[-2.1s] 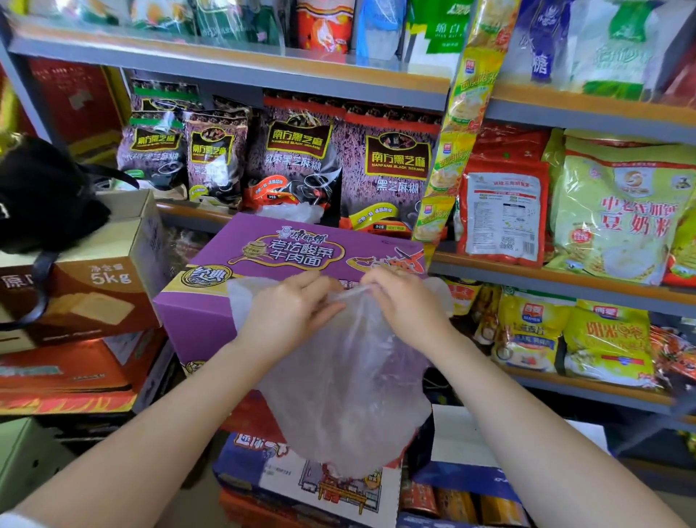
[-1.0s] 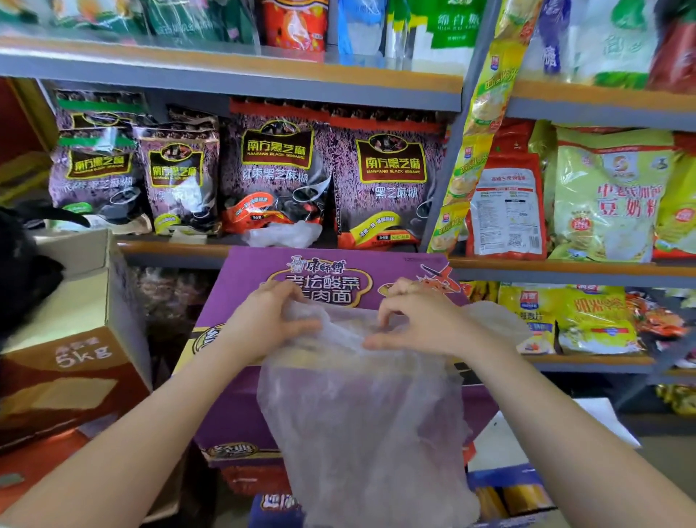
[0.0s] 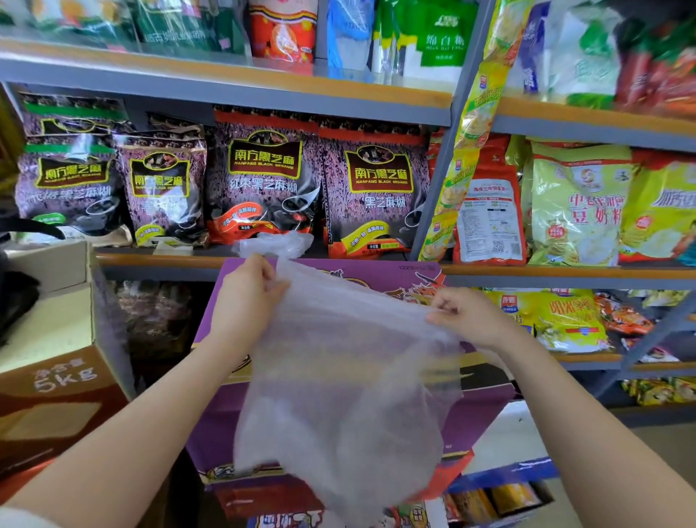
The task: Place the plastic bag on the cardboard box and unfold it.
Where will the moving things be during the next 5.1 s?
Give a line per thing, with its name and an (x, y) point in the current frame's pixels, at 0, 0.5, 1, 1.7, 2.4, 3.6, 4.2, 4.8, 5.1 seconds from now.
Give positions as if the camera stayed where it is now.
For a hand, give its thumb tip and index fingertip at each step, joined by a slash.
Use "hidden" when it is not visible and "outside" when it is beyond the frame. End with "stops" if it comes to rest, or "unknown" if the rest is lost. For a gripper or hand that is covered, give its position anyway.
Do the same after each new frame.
translucent white plastic bag: (348, 386) (349, 391) (356, 393) (340, 399) (356, 307) (360, 305) (382, 302) (373, 309) (369, 313)
left hand: (288, 279)/(272, 277) (415, 326)/(393, 297) (436, 336)/(392, 289) (323, 303)/(303, 283) (336, 317)/(324, 306) (342, 347)/(352, 316) (319, 307)/(322, 295) (316, 339)/(311, 313) (278, 327)/(285, 322)
right hand: (427, 317)/(435, 321) (441, 331)/(452, 327) (486, 302)/(490, 306) (403, 330)/(421, 317) (376, 359)/(364, 319) (401, 357)/(408, 306) (473, 305)/(460, 290) (407, 335)/(395, 313) (436, 308)/(429, 308)

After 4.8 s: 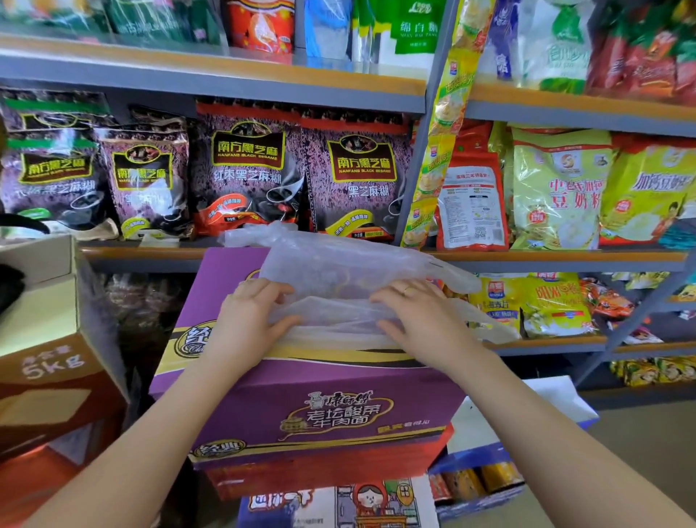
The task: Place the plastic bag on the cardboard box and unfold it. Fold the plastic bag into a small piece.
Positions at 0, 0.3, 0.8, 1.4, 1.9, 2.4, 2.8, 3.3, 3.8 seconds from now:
translucent white plastic bag: (348, 292) (344, 295) (334, 312) (323, 295) (325, 300) (318, 310) (323, 319) (316, 293) (302, 323)
left hand: (294, 322)/(288, 298) (255, 311)/(263, 306) (295, 343)/(293, 328) (285, 327)/(299, 299) (284, 351)/(314, 317) (251, 279)/(258, 292) (256, 250)/(254, 240) (273, 210)/(275, 225) (212, 246)/(221, 260)
right hand: (380, 315)/(369, 295) (409, 290)/(403, 290) (337, 330)/(348, 322) (372, 317)/(365, 317) (328, 308)/(339, 310) (313, 252)/(322, 258) (274, 237)/(282, 243) (271, 205)/(291, 208) (321, 253)/(334, 248)

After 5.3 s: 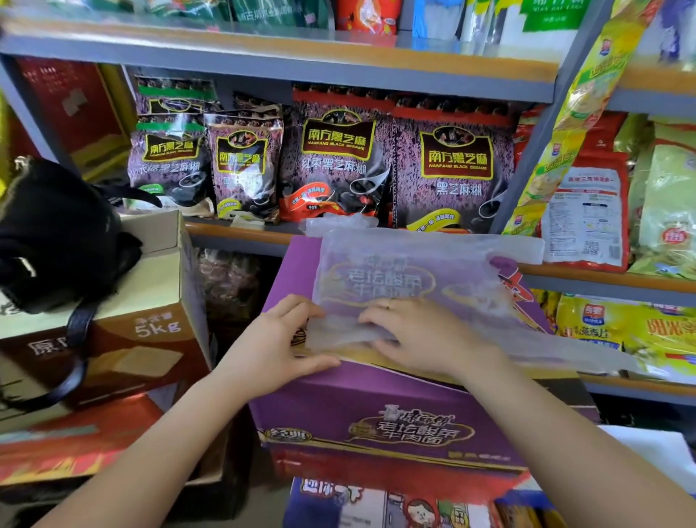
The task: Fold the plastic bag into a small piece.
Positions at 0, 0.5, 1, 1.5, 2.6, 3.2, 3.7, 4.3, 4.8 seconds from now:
translucent white plastic bag: (413, 288) (391, 300) (395, 299) (417, 312) (393, 321) (405, 299) (384, 310) (407, 310) (408, 300)
left hand: (343, 361)/(329, 315) (281, 333)/(299, 332) (438, 344)/(426, 308) (453, 371)/(428, 314) (400, 277)/(393, 247) (376, 325)/(378, 299) (340, 374)/(357, 320) (338, 286)/(350, 309) (320, 294)/(307, 300)
right hand: (366, 336)/(358, 321) (423, 325)/(407, 320) (468, 355)/(434, 326) (550, 370)/(513, 345) (400, 269)/(416, 241) (388, 353)/(383, 318) (419, 341)/(425, 351) (426, 339)/(446, 334) (410, 274)/(422, 278)

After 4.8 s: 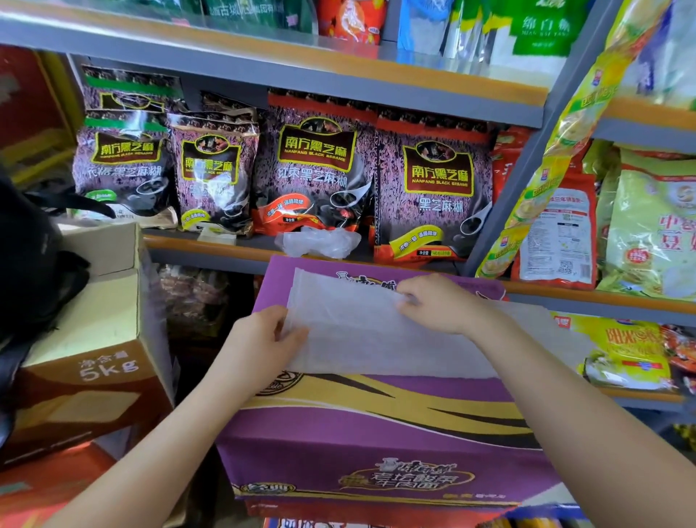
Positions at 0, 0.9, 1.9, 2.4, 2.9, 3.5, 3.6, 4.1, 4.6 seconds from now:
translucent white plastic bag: (402, 332) (397, 333) (418, 339) (370, 342) (367, 335) (353, 333) (345, 338) (360, 338) (356, 336)
left hand: (307, 328)/(291, 334) (377, 335)/(349, 290) (372, 309)/(350, 274) (360, 294)/(336, 288) (411, 346)/(371, 292) (349, 325)/(339, 319) (332, 321)/(316, 298) (343, 348)/(288, 290) (447, 376)/(428, 324)
right hand: (402, 302)/(416, 308) (392, 292)/(401, 296) (393, 314)/(412, 301) (360, 305)/(371, 303) (436, 299)/(436, 296) (350, 311)/(351, 284) (349, 320)/(349, 288) (399, 321)/(409, 287) (444, 321)/(466, 301)

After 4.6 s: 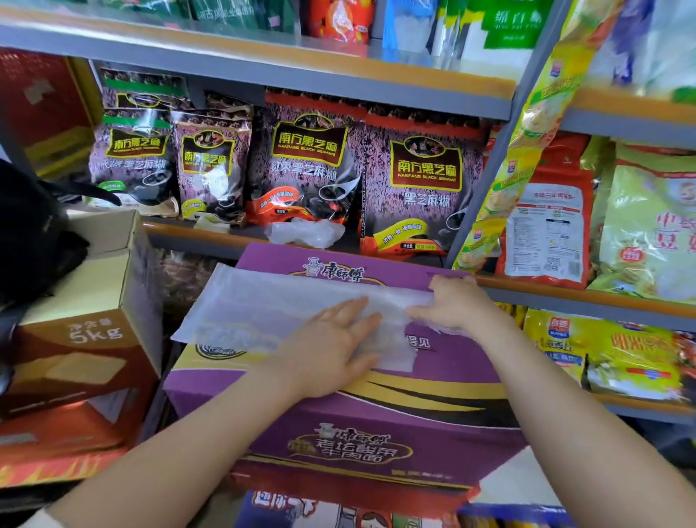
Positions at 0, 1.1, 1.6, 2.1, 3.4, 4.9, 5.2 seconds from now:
translucent white plastic bag: (315, 316) (453, 353) (402, 343) (407, 348) (393, 352) (401, 347) (403, 342)
left hand: (384, 352)/(381, 307) (425, 383)/(450, 391) (380, 373)/(366, 379) (419, 361)/(403, 324) (418, 393)/(409, 299) (403, 430)/(384, 376) (374, 389)/(381, 376)
right hand: (404, 307)/(433, 291) (463, 304)/(457, 306) (406, 289)/(410, 304) (400, 283)/(434, 308) (411, 345)/(410, 305) (438, 387)/(408, 350) (453, 421)/(409, 345)

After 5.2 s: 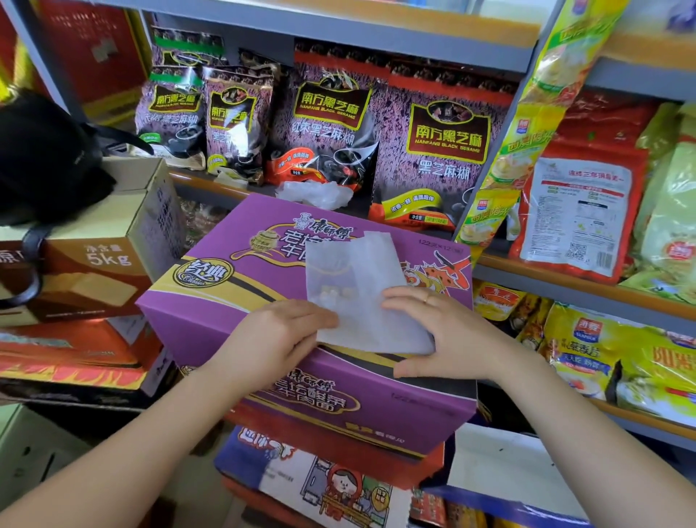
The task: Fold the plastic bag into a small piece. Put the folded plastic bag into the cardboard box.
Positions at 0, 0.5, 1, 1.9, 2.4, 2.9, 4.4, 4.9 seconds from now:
translucent white plastic bag: (361, 294) (358, 291) (347, 286) (340, 286) (337, 285) (344, 287) outside (575, 462)
left hand: (322, 333)/(336, 324) (319, 315)/(316, 303) (314, 294)/(297, 271) (337, 313)/(332, 259) (353, 290)/(329, 253) (323, 298)/(338, 253) (641, 453)/(639, 430) (510, 434)/(507, 429)
right hand: (390, 373)/(371, 300) (388, 302)/(374, 290) (388, 263)/(394, 276) (365, 258)/(364, 231) (358, 280)/(363, 249) (371, 277)/(373, 247) outside (591, 446)/(584, 442)

